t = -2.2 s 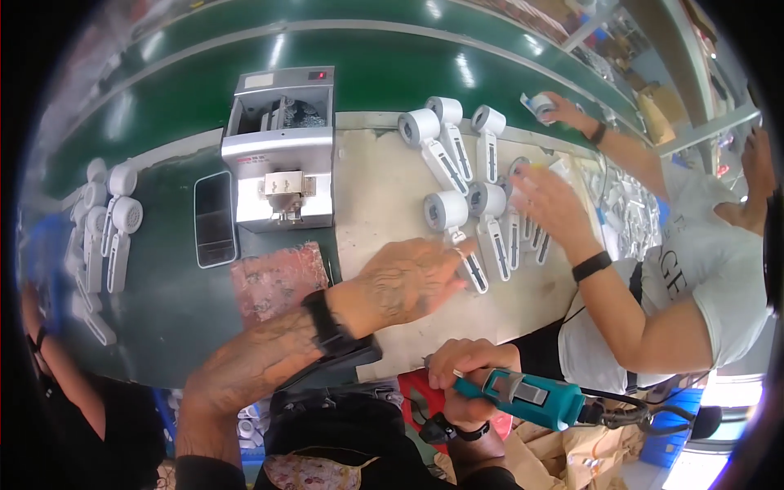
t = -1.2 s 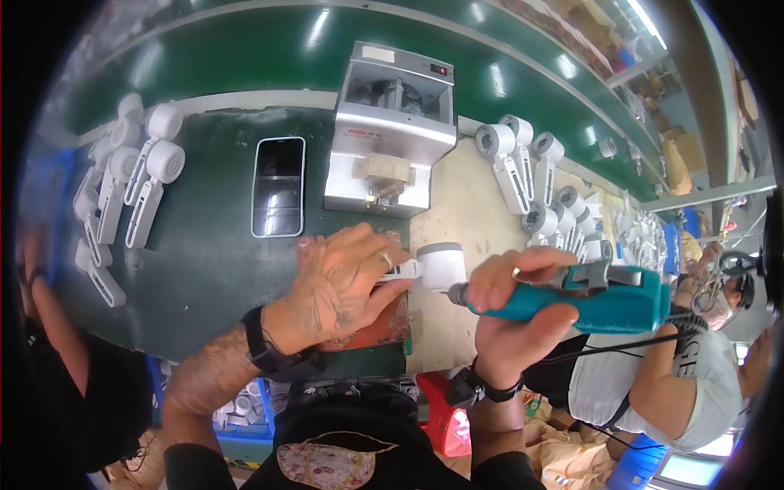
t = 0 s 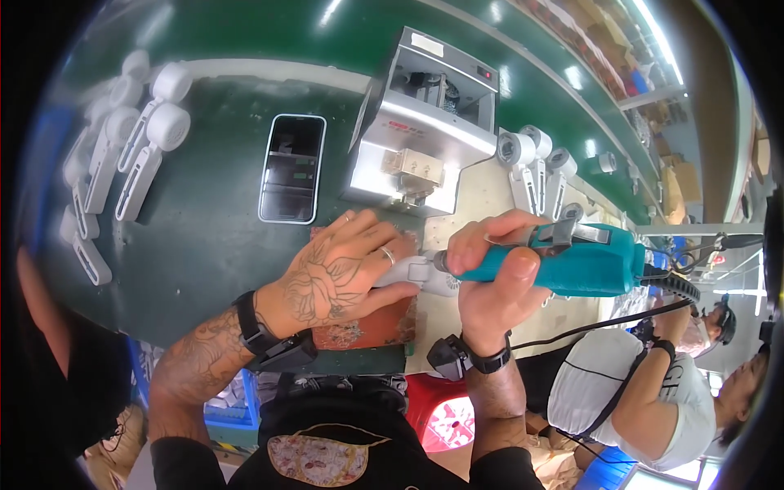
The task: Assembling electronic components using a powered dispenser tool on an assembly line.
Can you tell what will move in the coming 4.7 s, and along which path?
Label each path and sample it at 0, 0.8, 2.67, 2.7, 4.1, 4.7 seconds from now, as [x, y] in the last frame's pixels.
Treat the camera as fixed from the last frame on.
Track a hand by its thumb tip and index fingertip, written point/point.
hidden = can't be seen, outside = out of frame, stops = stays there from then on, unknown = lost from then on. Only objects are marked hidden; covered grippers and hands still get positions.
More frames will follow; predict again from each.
teal electric screwdriver: [545, 261] [545, 177] [549, 378] [550, 378] [604, 279] [534, 175]
white handheld fan: [410, 272] [408, 270] [150, 188] stops
white handheld fan: [516, 169] [516, 169] [516, 169] [516, 169] [425, 275] [409, 270]
left hand: [409, 290]/[406, 256] [403, 286]/[405, 249] [192, 214]/[190, 172] [219, 211]/[219, 165] [405, 281]/[411, 253] [399, 288]/[406, 243]
right hand: [528, 262]/[493, 219] [524, 154]/[483, 140] [513, 399]/[505, 345] [510, 398]/[504, 345] [605, 290]/[553, 211] [488, 154]/[461, 146]

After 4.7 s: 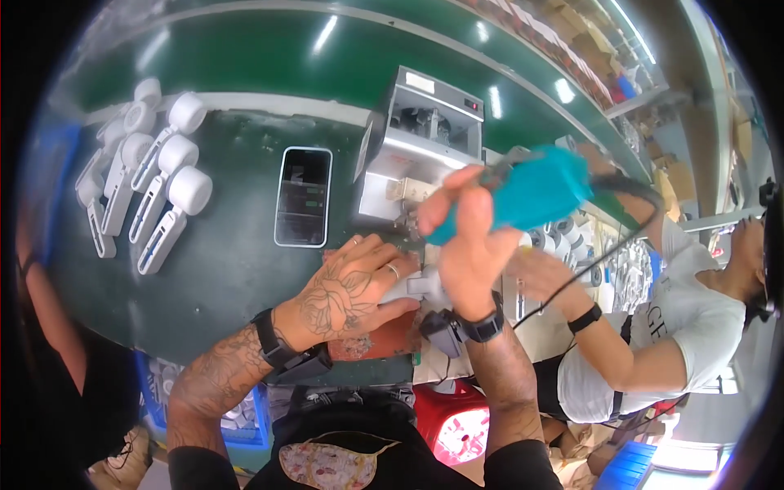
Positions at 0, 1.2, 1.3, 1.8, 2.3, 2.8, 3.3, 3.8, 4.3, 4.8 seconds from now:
teal electric screwdriver: [514, 200] [527, 199] [516, 193] [542, 292] [529, 289] [559, 390] [568, 390] [560, 376] [576, 310] [518, 185]
white handheld fan: [414, 288] [412, 289] [411, 292] [420, 285] [420, 282] [365, 304] [209, 233] stops
white handheld fan: hidden [516, 275] [516, 275] [516, 275] [516, 275] [516, 275] [516, 275] [531, 290] [462, 295] [413, 294]
left hand: [406, 304]/[410, 264] [409, 303]/[413, 265] [408, 305]/[415, 270] [406, 298]/[414, 267] [407, 296]/[420, 264] [340, 323]/[360, 303] [490, 319]/[499, 285] [467, 301]/[480, 274] [420, 299]/[424, 277] [408, 307]/[421, 270]
right hand: [475, 187]/[454, 179] [504, 181]/[471, 170] [490, 177]/[463, 172] [533, 301]/[497, 254] [511, 297]/[483, 273] [591, 419]/[558, 372] [563, 412]/[542, 365] [550, 396]/[531, 346] [583, 326]/[536, 263] [489, 174]/[463, 163]

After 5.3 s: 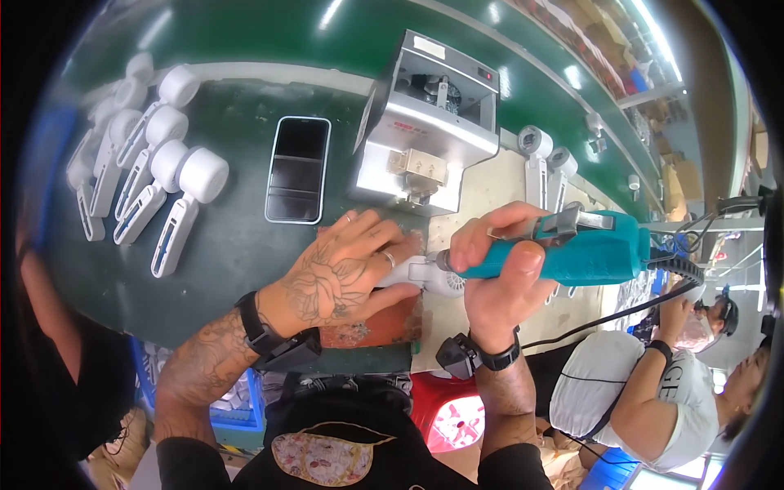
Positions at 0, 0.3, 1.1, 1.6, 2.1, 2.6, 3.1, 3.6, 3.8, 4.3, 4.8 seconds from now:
teal electric screwdriver: [549, 251] [539, 249] [531, 164] [552, 291] [534, 290] [562, 356] [584, 378] [555, 366] [578, 348] [576, 195] [547, 208]
white handheld fan: [414, 273] [412, 271] [411, 274] [418, 269] [409, 277] [216, 203] [170, 183] stops
white handheld fan: hidden hidden hidden [520, 238] [520, 238] [520, 238] [520, 238] [525, 263] [501, 267] [425, 268] [418, 259]
left hand: [407, 291]/[416, 245] [410, 292]/[416, 247] [404, 286]/[414, 245] [403, 284]/[411, 246] [403, 286]/[417, 252] [204, 245]/[223, 202] [466, 287]/[477, 256] [499, 270]/[512, 247] [462, 276]/[474, 247] [413, 278]/[426, 242] [411, 276]/[418, 234]
right hand: [538, 259]/[495, 215] [513, 252]/[485, 227] [501, 143]/[469, 151] [538, 307]/[499, 251] [507, 297]/[485, 266] [590, 375]/[550, 334] [576, 401]/[555, 350] [533, 377]/[522, 334] [571, 364]/[543, 318] [558, 182]/[512, 148] [510, 198]/[477, 174]

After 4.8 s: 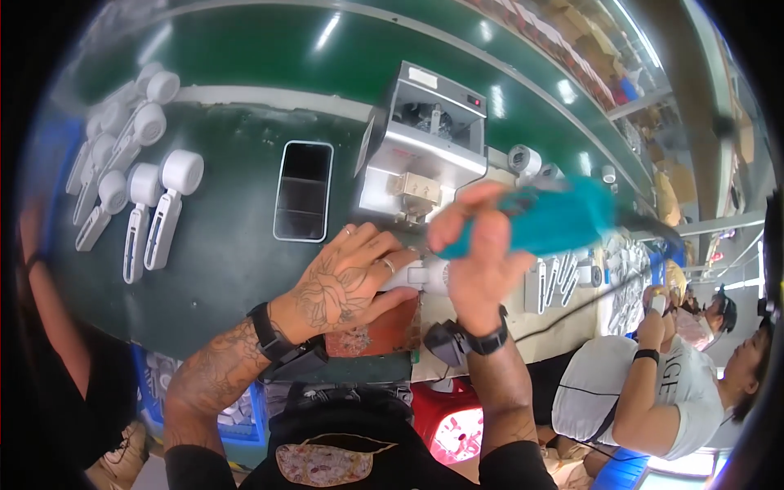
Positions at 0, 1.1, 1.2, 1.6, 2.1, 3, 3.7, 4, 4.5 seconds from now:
teal electric screwdriver: [527, 223] [535, 211] [518, 186] [542, 255] [524, 278] [570, 384] [552, 358] [552, 339] [536, 296]
white handheld fan: [410, 277] [413, 277] [411, 278] [413, 276] [413, 278] [193, 198] stops
white handheld fan: hidden hidden hidden hidden hidden [527, 275] [490, 279] [435, 291] [413, 292]
left hand: [405, 293]/[410, 253] [405, 295]/[409, 258] [406, 296]/[410, 259] [403, 287]/[411, 254] [401, 287]/[417, 255] [295, 238]/[289, 207] [450, 302]/[481, 269] [413, 300]/[421, 276] [411, 303]/[411, 277]
right hand: [491, 216]/[462, 195] [510, 190]/[478, 176] [486, 170]/[462, 160] [524, 252]/[486, 222] [502, 284]/[475, 257] [562, 405]/[539, 359] [544, 378]/[519, 328] [560, 364]/[511, 305] [536, 315]/[488, 254]

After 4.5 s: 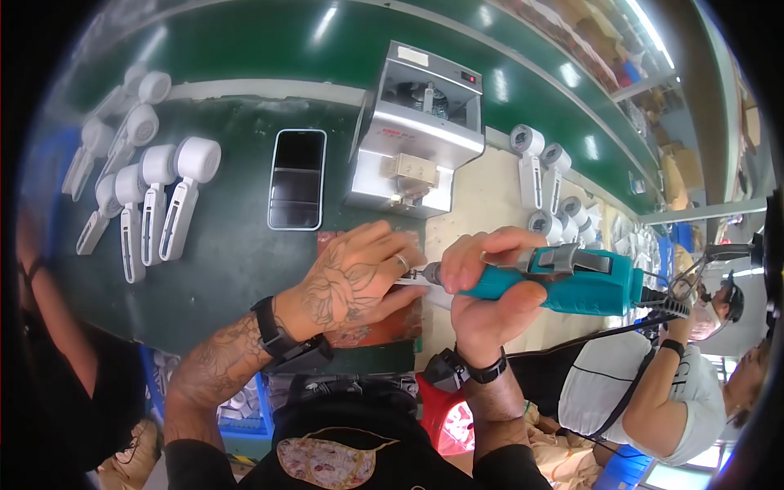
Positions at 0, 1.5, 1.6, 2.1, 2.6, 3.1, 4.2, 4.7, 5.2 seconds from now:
teal electric screwdriver: [545, 282] [546, 279] [547, 280] [563, 209] [500, 164] [522, 235] [539, 215] [523, 263] [527, 284]
left hand: [414, 290]/[413, 263] [409, 294]/[407, 270] [409, 294]/[408, 269] [405, 288]/[405, 255] [402, 286]/[409, 245] [405, 287]/[408, 253] [396, 276]/[408, 246] [397, 277]/[411, 248] [385, 290]/[403, 259]
right hand: [546, 304]/[492, 237] [535, 311]/[476, 235] [534, 312]/[476, 235] [554, 209]/[489, 161] [480, 157]/[445, 153] [497, 236]/[464, 208] [514, 211]/[468, 185] [507, 275]/[471, 239] [510, 292]/[472, 266]

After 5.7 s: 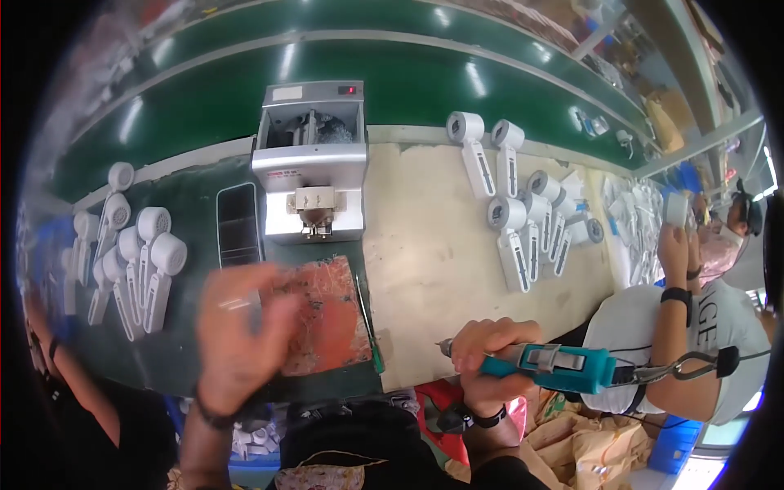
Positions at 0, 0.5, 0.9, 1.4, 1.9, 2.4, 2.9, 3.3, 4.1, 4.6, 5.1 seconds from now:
teal electric screwdriver: [539, 365] [549, 380] [538, 335] [367, 166] [370, 208] [380, 241] [372, 211] [342, 164] [405, 287] [479, 378] [524, 371]
white handheld fan: [472, 151] [459, 139] [395, 284] [341, 297] [336, 294] [336, 295] [336, 292] [329, 295] [329, 292] [277, 314] [173, 287]
left hand: [285, 300]/[272, 271] [473, 152]/[453, 139] [384, 296]/[377, 281] [340, 314]/[337, 275] [335, 314]/[329, 273] [339, 315]/[331, 271] [340, 313]/[334, 270] [332, 309]/[331, 271] [330, 304]/[332, 270] [282, 336]/[278, 316] [401, 280]/[383, 257]
right hand: [533, 395]/[495, 341] [517, 401]/[501, 355] [543, 365]/[491, 310] [321, 157]/[320, 153] [318, 212]/[325, 200] [333, 259]/[346, 235] [330, 221]/[334, 205] [300, 167]/[304, 169] [361, 301]/[365, 269] [532, 412]/[470, 349] [517, 405]/[479, 346]

